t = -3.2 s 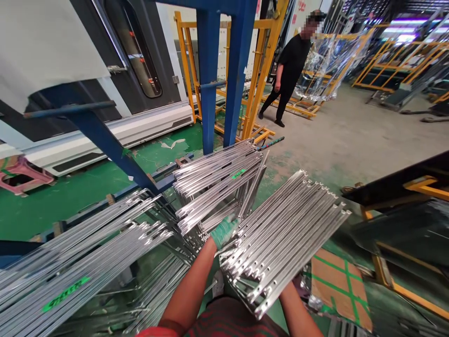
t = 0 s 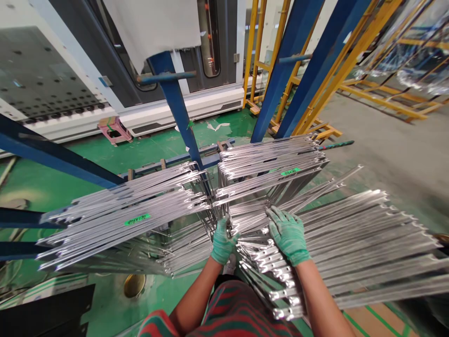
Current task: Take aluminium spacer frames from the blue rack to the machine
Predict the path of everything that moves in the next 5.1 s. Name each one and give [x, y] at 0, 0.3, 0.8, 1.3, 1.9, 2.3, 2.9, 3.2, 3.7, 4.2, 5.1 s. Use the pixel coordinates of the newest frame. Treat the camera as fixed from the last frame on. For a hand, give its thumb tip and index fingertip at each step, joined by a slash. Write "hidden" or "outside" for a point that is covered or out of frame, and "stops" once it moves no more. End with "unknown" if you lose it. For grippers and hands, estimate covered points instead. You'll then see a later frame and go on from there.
bundle of aluminium spacer frames with green label: [270, 185] [270, 185] [279, 195] [284, 202] [286, 204] [286, 203] [285, 201] stops
left hand: [235, 232]/[228, 218] [229, 213]/[227, 201] [232, 213]/[233, 201] [240, 220]/[239, 209] [234, 207]/[226, 187] [242, 212]/[240, 212] [233, 188]/[232, 179] [237, 196]/[238, 188] [245, 186]/[245, 187] [229, 176]/[232, 171] [242, 188]/[246, 186]
right hand: [272, 221]/[267, 210] [271, 220]/[266, 210] [271, 221]/[266, 210] [264, 219]/[263, 213] [263, 218]/[263, 212] [257, 214]/[258, 198] [253, 209]/[256, 198] [252, 208]/[256, 198] [250, 203]/[255, 189] [250, 201]/[254, 189] [249, 198]/[253, 184]

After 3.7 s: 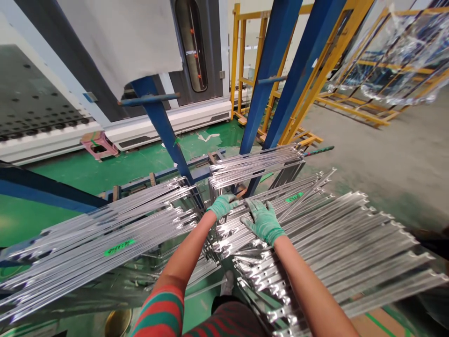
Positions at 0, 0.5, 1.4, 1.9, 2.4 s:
left hand: [237, 199]/[237, 200] [221, 189]/[224, 183] [235, 201]/[238, 198] [216, 185]/[219, 181] [218, 189]/[222, 185]
right hand: [244, 217]/[247, 201] [243, 215]/[246, 201] [242, 212]/[245, 196] [239, 205]/[244, 195] [239, 204]/[244, 193]

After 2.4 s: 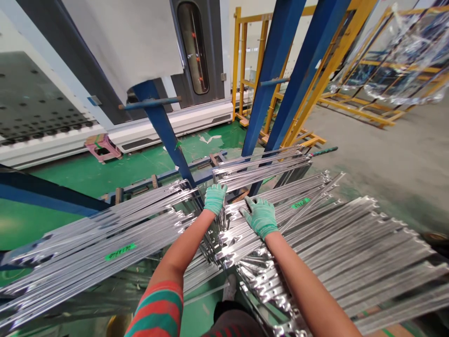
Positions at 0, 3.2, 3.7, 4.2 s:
left hand: [220, 192]/[224, 188] [227, 199]/[227, 189] [230, 186]/[224, 178] [231, 191]/[232, 190]
right hand: [241, 207]/[246, 197] [231, 199]/[238, 192] [231, 199]/[236, 192] [231, 198]/[234, 186]

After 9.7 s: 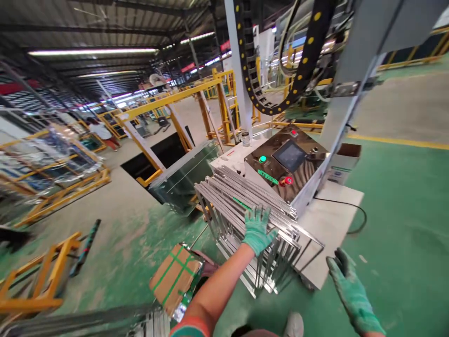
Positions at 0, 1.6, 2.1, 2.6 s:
bundle of aluminium spacer frames with green label: [249, 220] hidden hidden [240, 206]

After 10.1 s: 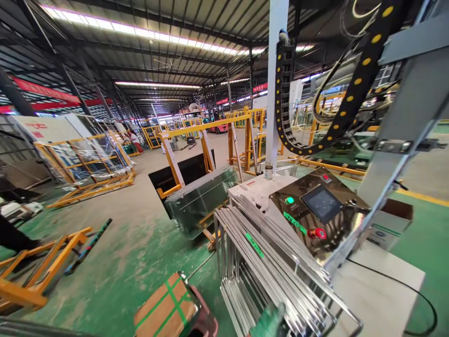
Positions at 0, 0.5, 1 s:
single aluminium spacer frame: hidden [225, 266] [219, 254]

